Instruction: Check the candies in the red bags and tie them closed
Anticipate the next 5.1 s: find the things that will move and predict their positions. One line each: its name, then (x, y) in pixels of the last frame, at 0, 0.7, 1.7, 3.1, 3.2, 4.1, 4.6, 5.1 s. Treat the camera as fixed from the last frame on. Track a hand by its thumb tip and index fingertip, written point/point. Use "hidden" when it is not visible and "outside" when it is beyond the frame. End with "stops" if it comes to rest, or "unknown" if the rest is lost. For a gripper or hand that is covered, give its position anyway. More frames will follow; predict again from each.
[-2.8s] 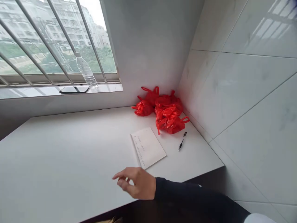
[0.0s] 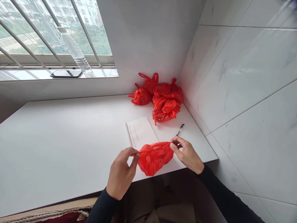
red plastic bag of candies: (155, 158) (152, 161) (147, 154) (147, 167) (146, 168) (143, 168) stops
left hand: (139, 153)/(140, 158) (138, 144)/(139, 140) (115, 149)/(115, 150) (109, 172)/(111, 174) (109, 173)/(116, 177) (128, 167)/(124, 185) (127, 168)/(126, 155) (129, 168)/(125, 153)
right hand: (170, 144)/(170, 146) (160, 146)/(158, 145) (172, 135)/(170, 140) (183, 147)/(179, 148) (186, 155)/(186, 149) unknown

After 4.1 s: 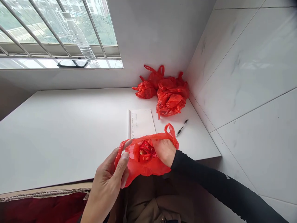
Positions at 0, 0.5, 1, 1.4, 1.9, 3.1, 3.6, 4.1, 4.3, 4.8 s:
red plastic bag of candies: (145, 156) (144, 158) (145, 158) (144, 159) (150, 159) (167, 165) (127, 190) (138, 191) (139, 171) (147, 167)
left hand: (130, 156)/(126, 172) (129, 156)/(129, 144) (131, 156)/(127, 143) (129, 156)/(128, 144) (135, 158)/(133, 145) (153, 167)/(146, 137) (153, 166)/(157, 186) (144, 161)/(151, 166) (148, 166)/(149, 174) (137, 155)/(145, 149)

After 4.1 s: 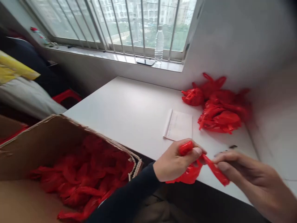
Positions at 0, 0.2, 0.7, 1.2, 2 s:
red plastic bag of candies: (191, 168) (195, 155) (196, 158) (198, 154) (197, 154)
left hand: (208, 149)/(207, 158) (207, 155)/(206, 162) (187, 143)/(200, 142) (186, 143)/(200, 144) (185, 142)/(197, 139)

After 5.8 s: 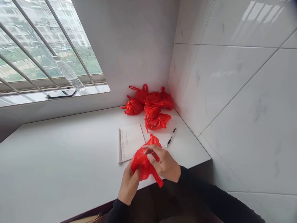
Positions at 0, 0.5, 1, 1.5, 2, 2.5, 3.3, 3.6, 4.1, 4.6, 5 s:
red plastic bag of candies: (145, 160) (137, 165) (141, 164) (138, 167) (139, 161) (133, 165) (134, 171) (136, 171) (141, 168) stops
left hand: (144, 160)/(144, 157) (129, 160)/(128, 161) (134, 166)/(136, 166) (124, 164)/(126, 162) (117, 162)/(118, 160) (123, 167)/(117, 173) (114, 179)/(116, 168) (121, 178)/(115, 160) (129, 177)/(123, 160) (126, 175)/(121, 159) (125, 174)/(119, 159)
right hand: (150, 156)/(143, 151) (150, 159)/(148, 157) (154, 159)/(155, 160) (151, 151)/(150, 153) (158, 143)/(160, 141) (146, 166)/(138, 169) (148, 167)/(143, 156) (154, 164)/(148, 162) (148, 165)/(150, 162) (148, 165)/(148, 163) (148, 163)/(146, 159)

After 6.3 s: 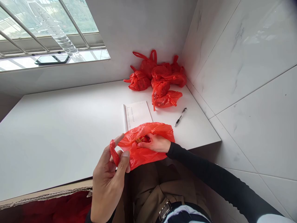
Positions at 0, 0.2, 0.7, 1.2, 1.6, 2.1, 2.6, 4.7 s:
left hand: (129, 151)/(122, 136) (128, 151)/(122, 137) (130, 153)/(125, 138) (135, 153)/(131, 137) (134, 153)/(128, 137) (134, 153)/(129, 138) (129, 152)/(124, 138) (128, 157)/(124, 142)
right hand: (138, 144)/(138, 138) (137, 143)/(139, 140) (161, 139)/(160, 141) (159, 140)/(154, 140) (164, 138)/(160, 133) (157, 139)/(154, 134) (156, 140)/(151, 141) (161, 139)/(154, 134)

